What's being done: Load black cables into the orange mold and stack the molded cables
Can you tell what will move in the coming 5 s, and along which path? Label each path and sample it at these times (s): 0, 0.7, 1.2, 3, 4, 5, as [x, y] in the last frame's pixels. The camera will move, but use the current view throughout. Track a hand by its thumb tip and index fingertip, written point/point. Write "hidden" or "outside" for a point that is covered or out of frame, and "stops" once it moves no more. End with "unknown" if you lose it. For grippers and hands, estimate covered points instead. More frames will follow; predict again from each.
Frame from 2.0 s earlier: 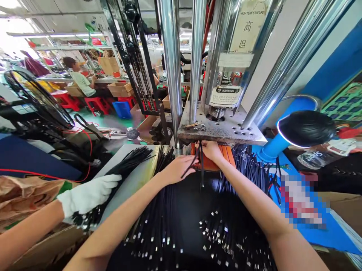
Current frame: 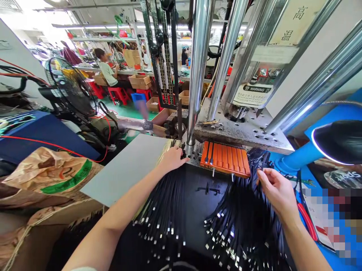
black cable pair: hidden [214, 151] [234, 146] [220, 157] stops
black cable pair: hidden hidden hidden hidden [231, 156] [234, 164]
left hand: [188, 159]/[181, 155] [213, 145]/[211, 150] [264, 124]/[240, 129] unknown
right hand: [259, 171]/[257, 178] [219, 172]/[209, 171] [216, 171]/[219, 177] [233, 155]/[235, 157] [228, 168]/[222, 177] [233, 146]/[235, 155]

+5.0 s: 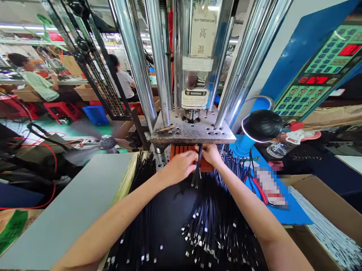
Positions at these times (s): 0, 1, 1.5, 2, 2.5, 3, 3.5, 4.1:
black cable pair: hidden hidden hidden hidden [178, 147] [182, 152] [203, 159] [218, 155]
left hand: [197, 167]/[199, 160] [201, 146]/[198, 145] [185, 147]/[184, 145] [132, 159]/[134, 162] [153, 150]/[159, 150] [186, 147]/[189, 149] [212, 154]/[202, 153] [206, 174]/[209, 166]
right hand: [196, 147]/[199, 155] [198, 151]/[199, 151] [209, 153]/[212, 159] [219, 169]/[223, 175] [190, 180]/[187, 177] [188, 168]/[183, 169] [193, 191]/[191, 192] [203, 147]/[208, 154]

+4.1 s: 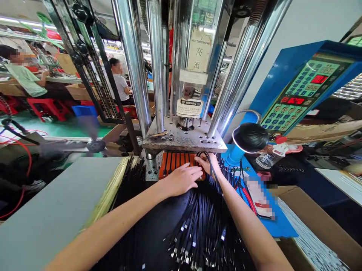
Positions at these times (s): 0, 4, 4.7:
black cable pair: [209, 164] [194, 173] [194, 173]
right hand: [196, 156]/[200, 163] [188, 217]/[185, 223] [186, 200]/[184, 192]

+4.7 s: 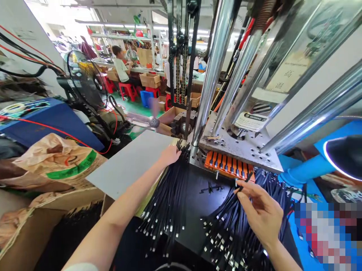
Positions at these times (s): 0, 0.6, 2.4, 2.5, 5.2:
black cable pair: [242, 186] [220, 181] hidden hidden hidden
black cable pair: hidden hidden [190, 172] [197, 178] [179, 165]
left hand: [180, 151]/[178, 153] [233, 169]/[220, 175] [197, 146]/[193, 145] [212, 151]/[208, 152] [203, 150]/[200, 149]
right hand: [238, 192]/[238, 183] [219, 172]/[233, 159] [261, 184]/[265, 185] [268, 183]/[269, 183] [291, 217]/[282, 210]

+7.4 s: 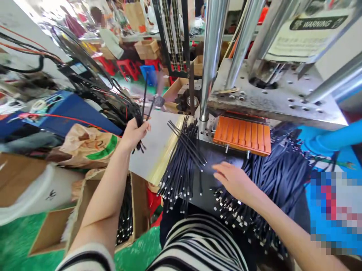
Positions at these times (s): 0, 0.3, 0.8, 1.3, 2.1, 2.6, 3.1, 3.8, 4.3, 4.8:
black cable pair: [188, 143] [188, 143] [188, 143] [207, 132] [215, 126] [228, 122] stops
bundle of molded black cables: [140, 124] [148, 134] [146, 137] stops
black cable pair: hidden hidden hidden hidden hidden hidden hidden [283, 146] [231, 127] [249, 121]
left hand: [150, 123]/[150, 120] [155, 135]/[146, 136] [166, 143]/[165, 142] [207, 126]/[206, 130] [217, 144]/[226, 139] [228, 122]/[227, 118] unknown
right hand: [217, 172]/[212, 170] [198, 148]/[196, 150] [193, 152]/[193, 154] [211, 153]/[216, 157] [224, 123]/[224, 124] [230, 122]/[229, 123] [252, 131]/[253, 132] [280, 156]/[280, 157] [239, 150]/[234, 151] [231, 152]/[228, 154]

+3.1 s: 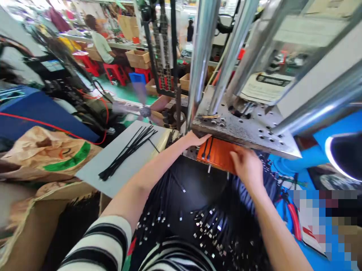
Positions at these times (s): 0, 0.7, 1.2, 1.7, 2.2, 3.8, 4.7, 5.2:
black cable pair: hidden [258, 168] [212, 154] [228, 149] [236, 135] [218, 150] stops
black cable pair: hidden hidden hidden hidden hidden hidden [223, 169] [221, 160]
right hand: [233, 153]/[233, 154] [256, 178]/[256, 179] [219, 176]/[215, 177] [212, 175]/[210, 177] [214, 156]/[217, 162] [242, 159]/[242, 160] [227, 182]/[223, 184] [219, 175]/[211, 172]

